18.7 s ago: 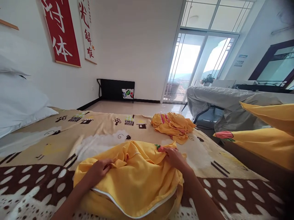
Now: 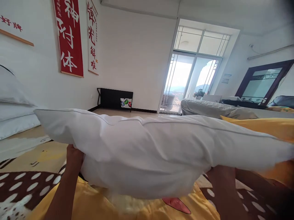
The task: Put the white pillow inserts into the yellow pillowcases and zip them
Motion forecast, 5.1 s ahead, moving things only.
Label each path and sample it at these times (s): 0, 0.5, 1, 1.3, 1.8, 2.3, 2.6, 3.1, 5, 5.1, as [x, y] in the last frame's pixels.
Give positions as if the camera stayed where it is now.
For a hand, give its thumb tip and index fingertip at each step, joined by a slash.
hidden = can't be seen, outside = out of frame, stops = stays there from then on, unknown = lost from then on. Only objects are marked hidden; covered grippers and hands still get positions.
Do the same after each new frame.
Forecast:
yellow pillowcase with rabbit print: [124, 207] [124, 207] [124, 207] [124, 207] [124, 207] [124, 207] [124, 207] [124, 207] [110, 211] [107, 214]
white pillow insert: hidden [180, 175] [173, 176] [177, 169] [182, 170] [175, 157] [175, 162] [175, 176] [161, 168] [159, 167]

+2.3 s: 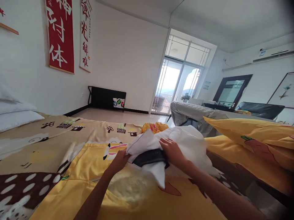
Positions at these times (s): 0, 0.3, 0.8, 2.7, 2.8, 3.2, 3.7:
yellow pillowcase with rabbit print: [124, 189] [124, 189] [124, 189] [110, 206] [106, 209] [105, 203] [111, 203]
white pillow insert: [172, 152] [174, 154] [173, 167] [162, 161] [160, 160] [156, 154] [162, 157]
left hand: [132, 155]/[134, 159] [141, 160]/[145, 158] [142, 173]/[142, 144] [115, 163]/[116, 163] [115, 160]/[116, 161] [117, 155]/[117, 155] [117, 151]/[118, 151]
right hand: [162, 147]/[158, 146] [164, 136]/[163, 138] [140, 159]/[140, 160] [141, 165]/[137, 162] [135, 167]/[132, 164] [126, 169]/[124, 164] [131, 151]/[128, 148]

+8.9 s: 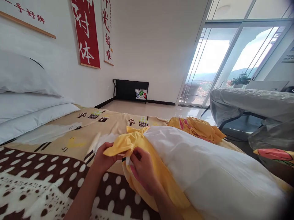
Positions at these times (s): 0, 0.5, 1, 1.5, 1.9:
yellow pillowcase with rabbit print: [145, 165] [151, 167] [149, 166] [144, 169] [149, 174]
white pillow insert: [207, 171] [210, 172] [210, 174] [213, 173] [213, 173]
right hand: [130, 154]/[129, 158] [134, 153]/[134, 160] [135, 156]/[135, 162] [144, 155]/[136, 154] [149, 152]/[143, 148]

